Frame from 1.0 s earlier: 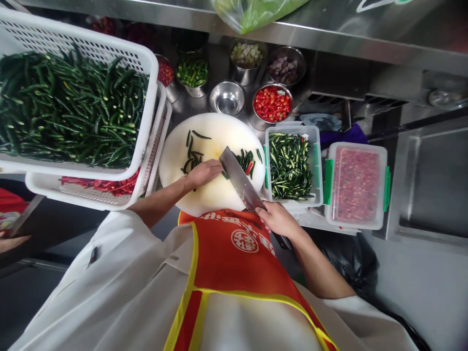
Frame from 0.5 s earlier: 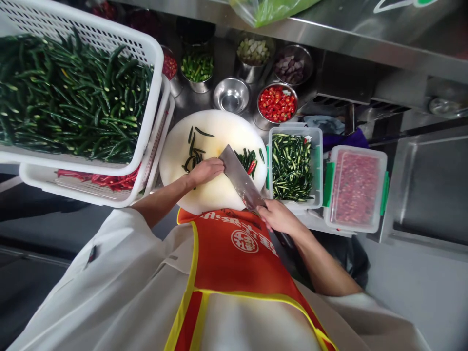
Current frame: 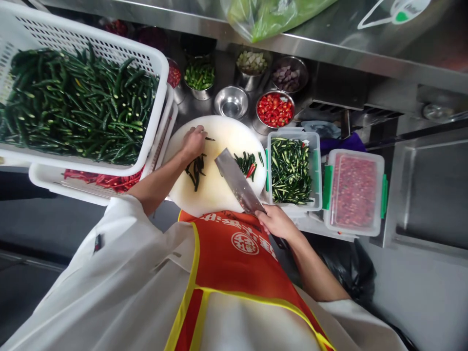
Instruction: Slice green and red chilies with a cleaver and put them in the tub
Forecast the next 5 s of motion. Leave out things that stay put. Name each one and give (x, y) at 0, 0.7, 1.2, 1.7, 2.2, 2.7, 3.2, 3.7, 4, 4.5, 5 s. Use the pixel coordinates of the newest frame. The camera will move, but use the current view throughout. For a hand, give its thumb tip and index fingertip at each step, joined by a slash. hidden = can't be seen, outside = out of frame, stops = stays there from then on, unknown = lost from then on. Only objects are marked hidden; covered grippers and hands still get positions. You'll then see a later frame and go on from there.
steel cleaver with black handle: (243, 188) (245, 187) (234, 178) (239, 191) (246, 187) (246, 188) (241, 176) (244, 183) (244, 185) (234, 172) (243, 186)
long green chili: (206, 137) (222, 175) (223, 174) hidden hidden hidden hidden hidden hidden hidden hidden
small green chili: (195, 146) (195, 146) (195, 146) (195, 146) (210, 159) (225, 174) hidden hidden hidden hidden hidden
small green chili: (193, 139) (193, 139) (193, 139) (193, 139) (193, 139) (193, 139) (193, 136) (223, 173) (223, 173) (224, 172) hidden
left hand: (205, 139)/(208, 140) (222, 174)/(223, 177) (222, 175)/(223, 177) (194, 150)/(193, 149) unknown
right hand: (256, 212)/(261, 220) (254, 210)/(259, 215) (245, 202)/(248, 210) (256, 213)/(262, 222) (255, 209)/(260, 216) (254, 211)/(259, 218) (249, 202)/(254, 210) (254, 208)/(260, 215) (255, 209)/(262, 217) (245, 195)/(249, 203) (253, 210)/(258, 216)

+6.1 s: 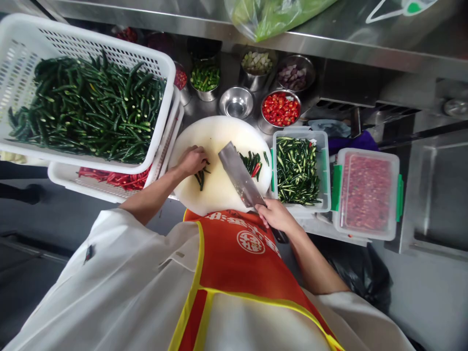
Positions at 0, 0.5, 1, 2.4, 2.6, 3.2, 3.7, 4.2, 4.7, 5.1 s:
steel cleaver with black handle: (244, 181) (246, 187) (237, 175) (245, 182) (237, 171) (246, 184) (245, 183) (244, 185) (242, 188) (228, 172)
slender green chili: hidden hidden hidden hidden (199, 163) (216, 166) (223, 175) (221, 179) stops
left hand: (206, 161)/(209, 161) (226, 174)/(226, 176) (227, 174)/(227, 177) (228, 175)/(228, 177) (227, 175)/(227, 178) (212, 165)/(215, 167) (219, 176)/(221, 178) stops
right hand: (255, 206)/(261, 213) (257, 210)/(262, 217) (249, 199)/(252, 207) (256, 205)/(262, 213) (244, 193)/(248, 201) (256, 208)/(262, 215) (256, 207)/(262, 214) (257, 208)/(265, 215) (258, 212)/(266, 218) (239, 194)/(242, 202)

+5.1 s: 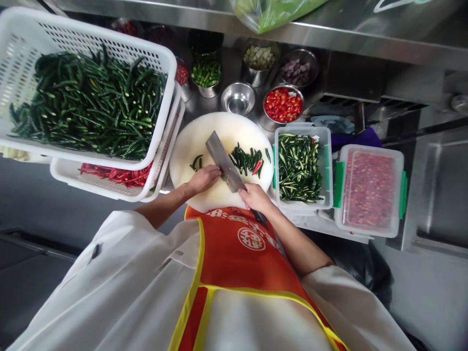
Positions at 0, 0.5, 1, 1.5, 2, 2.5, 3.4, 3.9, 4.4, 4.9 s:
steel cleaver with black handle: (229, 169) (244, 185) (248, 180) (248, 178) (239, 174) (246, 181) (234, 168) (238, 185) (243, 179) (244, 182)
straight green chili: hidden (207, 181) (207, 181) (207, 181) (212, 178) (228, 173) (226, 170) hidden hidden hidden
curved green chili: hidden hidden (196, 159) (196, 159) (196, 159) (196, 159) (196, 159) (196, 160) (224, 173) (224, 174)
left hand: (218, 175)/(221, 176) (203, 162)/(206, 163) (226, 168)/(227, 171) (226, 168)/(228, 170) (212, 180)/(208, 178) (225, 171)/(227, 172) (227, 171)/(227, 173) (197, 162)/(192, 164) (222, 170)/(224, 171) (221, 169)/(224, 171)
right hand: (240, 191)/(243, 198) (259, 207)/(264, 214) (260, 204)/(266, 211) (260, 199)/(266, 208) (253, 198)/(258, 207) (258, 204)/(264, 212) (245, 191)/(245, 199) (253, 207)/(259, 214) (255, 203)/(260, 210) (257, 205)/(263, 212)

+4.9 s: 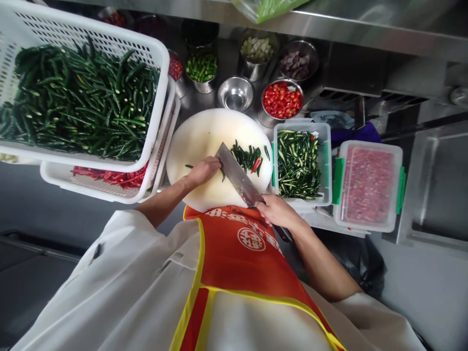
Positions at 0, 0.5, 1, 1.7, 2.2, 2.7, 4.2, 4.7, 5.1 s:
steel cleaver with black handle: (243, 181) (231, 165) (233, 181) (224, 172) (274, 167) (265, 175) (248, 180) (312, 176) (329, 171)
pile of sliced green and red chilies: (248, 159) (248, 159) (248, 159) (248, 159) (244, 165) (247, 165) (253, 166) (326, 156) (298, 157)
thin green chili: (190, 166) (190, 166) (203, 181) (214, 180) hidden hidden hidden hidden hidden
left hand: (219, 168)/(222, 170) (212, 166)/(216, 167) (203, 174)/(206, 176) (216, 178)/(220, 178) (220, 172)/(222, 173) (220, 162)/(222, 159) (242, 153)/(228, 141) (315, 143)/(302, 122) (311, 139)/(304, 126)
right hand: (257, 204)/(263, 211) (240, 188)/(243, 195) (247, 203)/(252, 210) (241, 194)/(245, 202) (272, 195)/(274, 203) (272, 203)/(269, 204) (250, 200)/(251, 200) (302, 197)/(302, 199) (316, 191)/(318, 194)

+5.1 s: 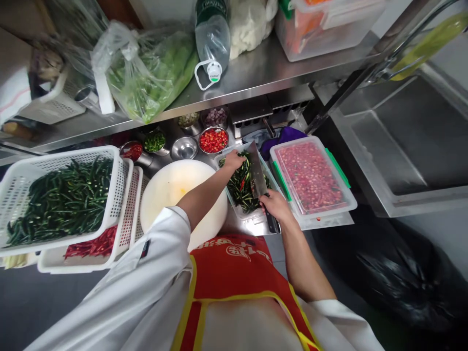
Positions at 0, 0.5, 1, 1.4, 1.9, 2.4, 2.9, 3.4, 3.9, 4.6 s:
steel cleaver with black handle: (259, 178) (270, 182) (264, 182) (268, 177) (280, 185) (273, 199) (212, 215) (196, 212) stops
pile of sliced green and red chilies: (241, 175) (246, 174) (244, 180) (246, 180) (248, 184) stops
handful of whole green chilies: hidden hidden hidden hidden hidden hidden (76, 193) (93, 180) (87, 188) (73, 205)
left hand: (245, 158)/(239, 151) (245, 167)/(240, 158) (248, 167)/(248, 161) (242, 163)/(244, 161) (246, 187)/(247, 185) (241, 193)/(243, 191) (95, 180)/(83, 176) (111, 177)/(98, 166) unknown
right hand: (258, 198)/(261, 200) (273, 207)/(274, 211) (264, 200)/(264, 205) (270, 199)/(272, 204) (278, 210)/(283, 216) (273, 223)/(282, 230) (217, 233)/(224, 234) (200, 232)/(200, 228) (198, 237)/(199, 229) (197, 237)/(199, 235)

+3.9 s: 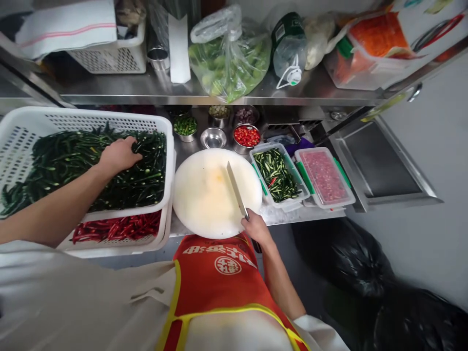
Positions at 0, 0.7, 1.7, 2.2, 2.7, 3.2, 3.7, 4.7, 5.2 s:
steel cleaver with black handle: (239, 197) (241, 198) (257, 190) (256, 204) (256, 210) (252, 212) (253, 203) (251, 208) (250, 205)
handful of whole green chilies: (139, 153) (158, 164) (211, 179) (207, 183) stops
small green chili: hidden hidden hidden hidden hidden (214, 185) (233, 206) hidden hidden
small green chili: hidden hidden hidden hidden hidden hidden hidden (208, 182) (228, 201)
right hand: (245, 219)/(241, 213) (245, 219)/(244, 219) (266, 206)/(263, 204) (274, 218)/(273, 217) (274, 225)/(276, 224) (273, 226)/(274, 225) (274, 218)/(275, 217) (271, 224)/(272, 223) (269, 221)/(269, 220)

